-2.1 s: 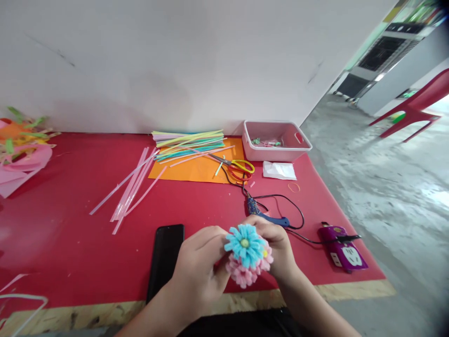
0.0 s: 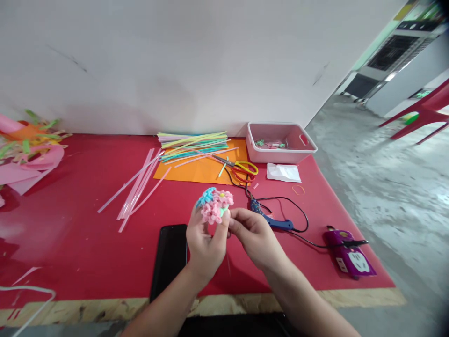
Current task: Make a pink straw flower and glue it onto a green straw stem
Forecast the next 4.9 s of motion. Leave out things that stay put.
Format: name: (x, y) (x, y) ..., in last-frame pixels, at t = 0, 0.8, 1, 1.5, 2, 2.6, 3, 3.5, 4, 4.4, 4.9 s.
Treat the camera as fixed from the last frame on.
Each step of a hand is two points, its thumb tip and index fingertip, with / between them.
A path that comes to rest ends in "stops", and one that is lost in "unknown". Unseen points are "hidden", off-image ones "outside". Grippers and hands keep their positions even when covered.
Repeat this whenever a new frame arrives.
bunch of pink and blue pipe-cleaner flowers: (215, 206) (219, 205) (222, 206) (222, 208) (216, 202) (211, 196) (220, 203) (217, 205) (226, 225) (214, 210) (207, 202)
left hand: (226, 213)/(224, 209) (233, 211)/(229, 211) (233, 212)/(231, 220) (231, 214)/(231, 215) (229, 210)/(229, 211) (225, 205)/(225, 211) (233, 213)/(231, 219) (226, 214)/(223, 216) (235, 229)/(225, 240) (223, 219)/(221, 225) (222, 210)/(223, 223)
right hand: (225, 218)/(223, 226) (237, 222)/(230, 221) (239, 222)/(232, 225) (234, 217)/(235, 229) (233, 224)/(228, 221) (224, 232)/(221, 223) (234, 225)/(233, 234) (232, 222)/(234, 226) (233, 234)/(227, 239) (226, 236)/(222, 229) (223, 218)/(223, 239)

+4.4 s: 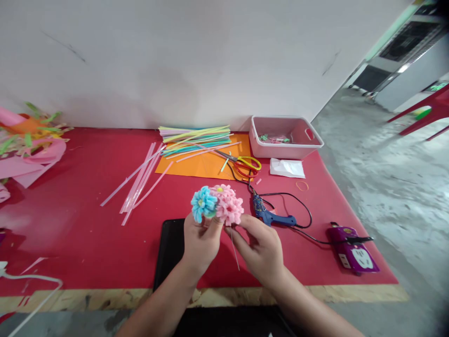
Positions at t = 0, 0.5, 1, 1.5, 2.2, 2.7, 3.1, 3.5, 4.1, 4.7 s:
bunch of pink and blue pipe-cleaner flowers: (217, 204) (210, 196) (203, 185) (205, 185) (213, 186) (204, 187) (211, 188) (202, 187) (203, 183) (203, 187)
left hand: (226, 213)/(225, 219) (226, 204)/(226, 217) (214, 194)/(214, 196) (219, 193)/(218, 204) (226, 196)/(224, 205) (213, 194)/(211, 193) (218, 195)/(220, 204) (213, 194)/(216, 203) (215, 193)/(215, 204) (212, 196)/(215, 200)
right hand: (230, 231)/(225, 223) (227, 213)/(227, 234) (220, 211)/(223, 209) (221, 209)/(218, 227) (231, 213)/(229, 223) (222, 211)/(224, 207) (225, 215)/(222, 223) (220, 222)/(220, 216) (224, 207)/(224, 225) (228, 217)/(225, 216)

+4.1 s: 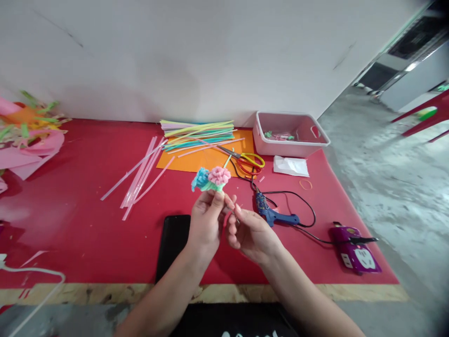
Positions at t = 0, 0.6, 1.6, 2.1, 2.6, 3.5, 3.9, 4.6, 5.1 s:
bunch of pink and blue pipe-cleaner flowers: (211, 179) (212, 183) (207, 183) (213, 184) (210, 188) (202, 180) (206, 181) (204, 185) (193, 194)
left hand: (225, 189)/(224, 202) (221, 193)/(224, 198) (218, 193)/(220, 199) (223, 195)/(226, 199) (225, 196)/(228, 214) (218, 191)/(218, 197) (220, 189)/(224, 192) (222, 192)/(221, 204) (215, 205)/(215, 215)
right hand: (234, 205)/(233, 224) (237, 215)/(234, 215) (233, 224)/(234, 209) (233, 225)/(232, 219) (238, 214)/(236, 233) (235, 211)/(231, 211) (235, 228)/(226, 222) (239, 224)/(237, 225) (232, 229)/(234, 238)

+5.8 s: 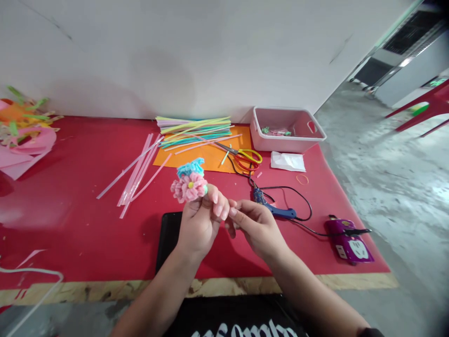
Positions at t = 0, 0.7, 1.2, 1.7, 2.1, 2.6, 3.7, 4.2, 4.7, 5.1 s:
bunch of pink and blue pipe-cleaner flowers: (189, 182) (177, 182) (195, 181) (184, 180) (192, 181) (178, 185) (203, 177) (232, 191) (245, 217) (250, 217)
left hand: (221, 192)/(216, 205) (209, 184)/(204, 193) (224, 189)/(217, 199) (217, 190)/(210, 196) (226, 198)/(214, 202) (208, 185)/(204, 196) (220, 189)/(219, 197) (234, 204)/(240, 220) (243, 230)/(253, 230) (233, 219)/(249, 207)
right hand: (228, 210)/(227, 219) (229, 212)/(226, 206) (225, 211)/(225, 226) (227, 224)/(223, 218) (232, 216)/(233, 232) (231, 215)/(227, 213) (227, 235)/(220, 241) (244, 222)/(239, 212) (238, 233)/(234, 223) (238, 218)/(229, 210)

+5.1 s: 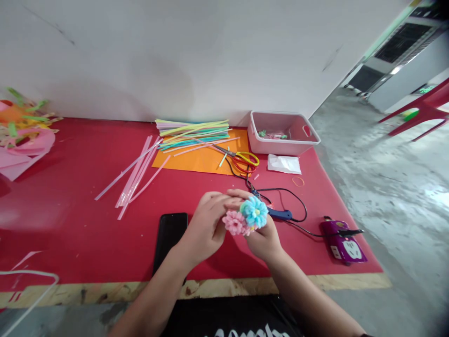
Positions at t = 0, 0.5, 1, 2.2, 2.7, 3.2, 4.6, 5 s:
bunch of pink and blue pipe-cleaner flowers: (246, 216) (247, 210) (244, 208) (248, 217) (249, 218) (247, 221) (239, 215) (238, 221)
left hand: (229, 218)/(245, 206) (224, 204)/(235, 195) (226, 213)/(233, 207) (227, 227)/(236, 223) (226, 228)/(233, 216) (238, 243)/(243, 212) (232, 232)/(225, 194) (238, 222)/(244, 206)
right hand: (234, 217)/(226, 209) (236, 216)/(236, 228) (238, 216)/(237, 225) (239, 223)/(242, 235) (236, 227)/(240, 237) (236, 237)/(233, 235) (236, 225)/(236, 231) (239, 222)/(234, 223)

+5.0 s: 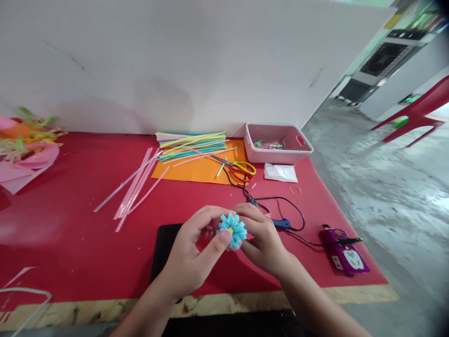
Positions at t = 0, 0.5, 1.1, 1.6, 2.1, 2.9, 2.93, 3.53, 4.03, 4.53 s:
bunch of pink and blue pipe-cleaner flowers: (229, 230) (234, 216) (226, 195) (231, 187) (218, 179) (210, 174) (210, 174) (208, 175) (236, 204) (212, 195)
left hand: (228, 232)/(234, 217) (214, 205)/(223, 200) (230, 206)/(229, 196) (228, 193)/(226, 189) (223, 184)/(221, 188) (217, 180)/(215, 185) (217, 180)/(215, 185) (222, 182)/(220, 183) (231, 201)/(226, 205) (221, 193)/(221, 186)
right hand: (232, 232)/(226, 233) (238, 219)/(232, 229) (225, 202)/(221, 205) (226, 199)/(221, 203) (217, 205)/(215, 204) (219, 204)/(213, 202) (219, 205)/(213, 202) (228, 201)/(220, 198) (231, 206)/(227, 210) (230, 203)/(220, 197)

